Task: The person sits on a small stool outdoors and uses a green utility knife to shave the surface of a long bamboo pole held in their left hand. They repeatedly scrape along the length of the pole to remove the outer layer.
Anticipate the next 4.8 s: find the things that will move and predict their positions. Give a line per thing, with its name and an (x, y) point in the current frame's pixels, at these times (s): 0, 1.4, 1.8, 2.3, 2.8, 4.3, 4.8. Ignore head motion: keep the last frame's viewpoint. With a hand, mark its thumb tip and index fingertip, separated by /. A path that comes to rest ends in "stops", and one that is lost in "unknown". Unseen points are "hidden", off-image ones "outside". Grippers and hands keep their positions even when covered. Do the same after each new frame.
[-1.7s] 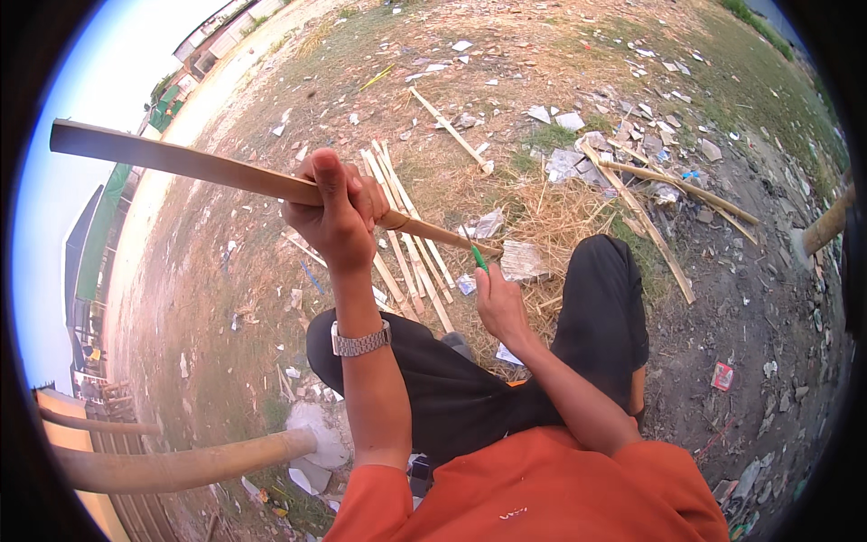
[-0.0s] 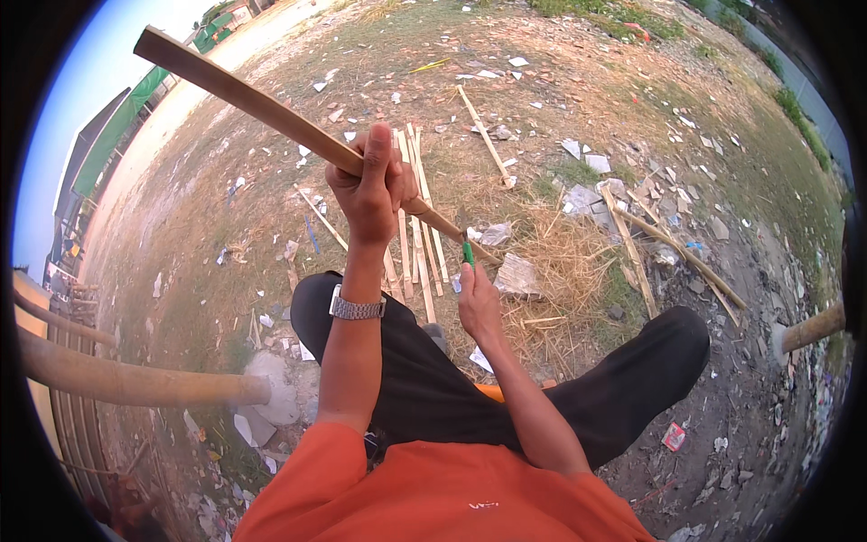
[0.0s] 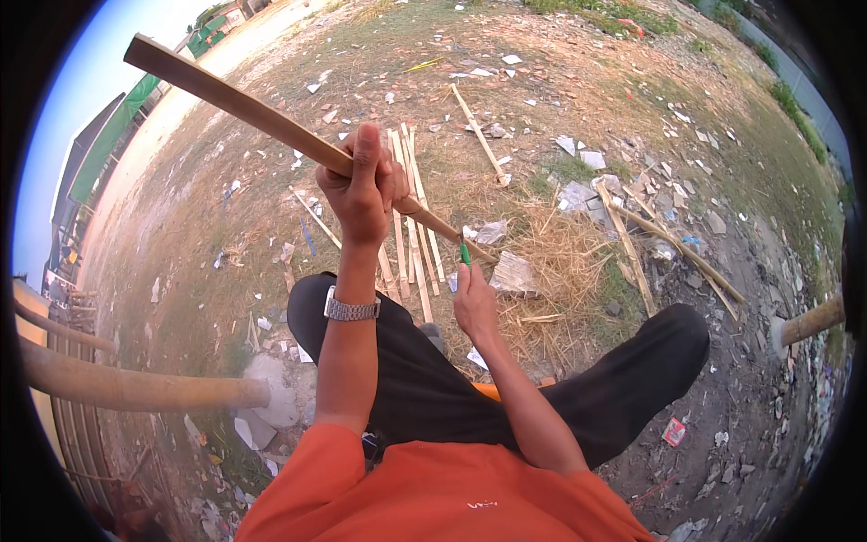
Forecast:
long bamboo strip: (406, 205) (371, 230) (346, 256) (355, 256) (362, 254) (374, 248) (363, 249)
green utility knife: (465, 252) (436, 268) (424, 278) (454, 271) (460, 270) (425, 278) (431, 274)
left hand: (362, 132)/(379, 172) (296, 171)/(325, 208) (265, 217)/(300, 241) (277, 209)/(310, 231) (287, 202)/(322, 235) (288, 204)/(320, 232) (279, 203)/(312, 231)
right hand: (465, 268)/(465, 278) (438, 280)/(447, 289) (424, 291)/(435, 296) (451, 282)/(461, 288) (461, 281)/(469, 290) (432, 295)/(447, 300) (430, 290)/(444, 295)

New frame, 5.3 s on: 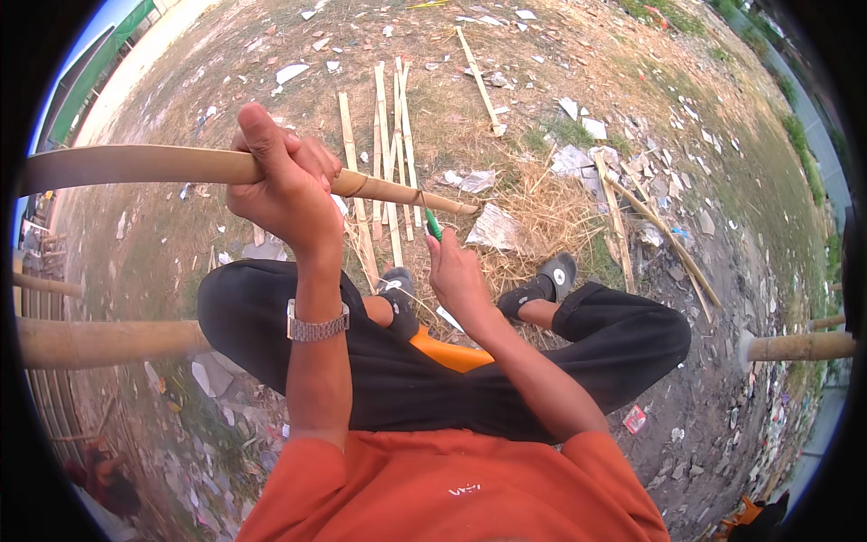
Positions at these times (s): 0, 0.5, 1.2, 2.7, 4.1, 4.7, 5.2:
long bamboo strip: (349, 183) (360, 184) (364, 182) (367, 174) (366, 196) (392, 189) (391, 192)
green utility knife: (433, 224) (439, 221) (458, 224) (461, 224) (401, 228) (435, 226) (437, 233)
left hand: (246, 113)/(288, 157) (251, 116)/(294, 156) (248, 114)/(293, 152) (243, 102)/(280, 143) (255, 127)/(303, 162) (283, 113)/(330, 153) (272, 127)/(324, 162)
right hand: (430, 241)/(443, 249) (442, 239)/(453, 248) (453, 235)/(463, 243) (463, 234)/(469, 242) (404, 251)/(426, 257) (452, 243)/(442, 270) (441, 245)/(435, 275)

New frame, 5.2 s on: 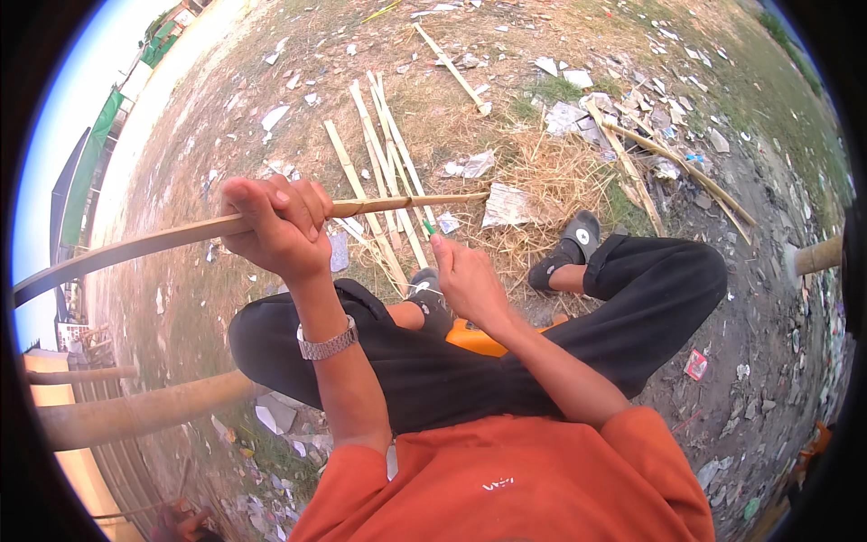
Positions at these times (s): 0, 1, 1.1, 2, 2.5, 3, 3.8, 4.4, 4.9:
green utility knife: (428, 228) (410, 216) (408, 219) (407, 221) (423, 223) (419, 223) (414, 214) (463, 220) (439, 230)
left hand: (222, 193)/(278, 202) (215, 199)/(268, 201) (219, 203)/(273, 205) (216, 198)/(271, 203) (212, 205)/(270, 204) (216, 201)/(276, 203) (229, 192)/(284, 200) (225, 200)/(281, 205) (217, 231)/(274, 235)
right hand: (432, 239)/(439, 268) (422, 225)/(435, 258) (417, 230)/(429, 258) (416, 234)/(421, 262) (433, 235)/(437, 263) (424, 234)/(426, 258) (430, 224)/(441, 258) (472, 237)/(477, 262) (455, 248)/(466, 276)

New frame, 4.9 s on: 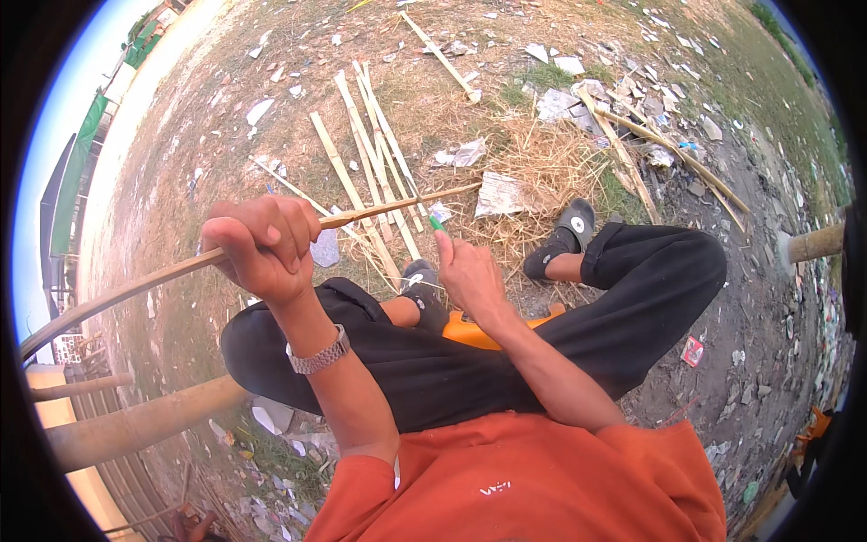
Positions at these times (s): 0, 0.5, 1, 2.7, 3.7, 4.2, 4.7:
left hand: (199, 237)/(263, 238) (201, 220)/(266, 233) (197, 217)/(258, 233) (204, 210)/(265, 227) (195, 192)/(258, 211) stops
right hand: (453, 240)/(464, 268) (432, 230)/(446, 265) (442, 232)/(454, 256) (436, 236)/(445, 272) (438, 219)/(441, 248) (442, 221)/(448, 255) (436, 224)/(445, 259)

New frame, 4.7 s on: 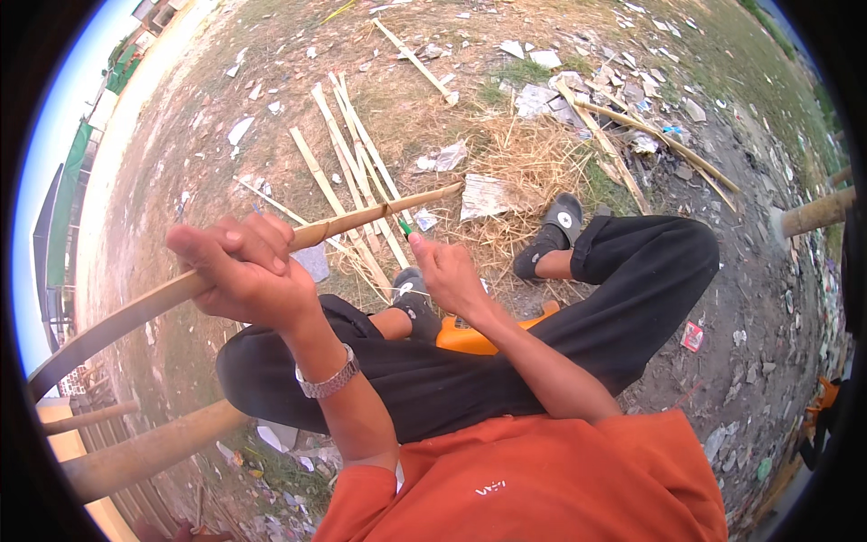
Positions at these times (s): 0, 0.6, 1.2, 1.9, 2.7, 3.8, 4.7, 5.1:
long bamboo strip: (308, 236) (308, 237) (309, 238) (307, 236) (289, 239) (294, 240) (294, 160) (290, 148)
green utility knife: (405, 228) (423, 223) (414, 227) (413, 225) (449, 224) (409, 207) (414, 188) (448, 196)
right hand: (417, 235)/(430, 269) (426, 232)/(437, 268) (422, 235)/(431, 268) (421, 230)/(429, 266) (444, 229)/(452, 257) (422, 213)/(431, 245) (423, 193)/(428, 215) (453, 199)/(464, 223)

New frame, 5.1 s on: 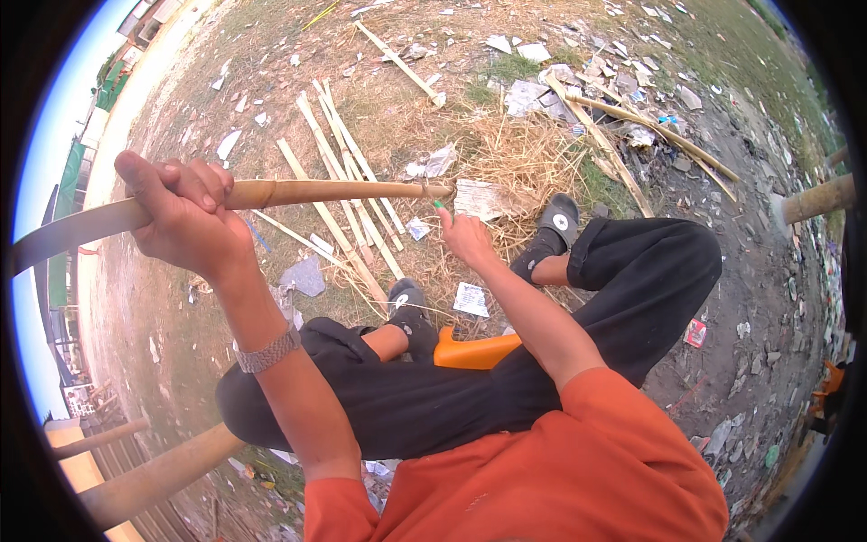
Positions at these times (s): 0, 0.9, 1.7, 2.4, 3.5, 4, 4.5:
long bamboo strip: (253, 194) (250, 206) (249, 207) hidden (264, 198) (274, 194) (272, 194)
green utility knife: (439, 205) (354, 219) (374, 212) (383, 212) (398, 206) (434, 207) (409, 200)
left hand: (122, 160)/(168, 182) (115, 193)/(169, 201) (114, 197)/(170, 198) unknown
right hand: (443, 207)/(457, 231) (370, 225)/(387, 262) (382, 225)/(396, 250) (406, 227)/(420, 242) (410, 216)/(417, 245) (437, 216)/(444, 243) (420, 207)/(424, 236)

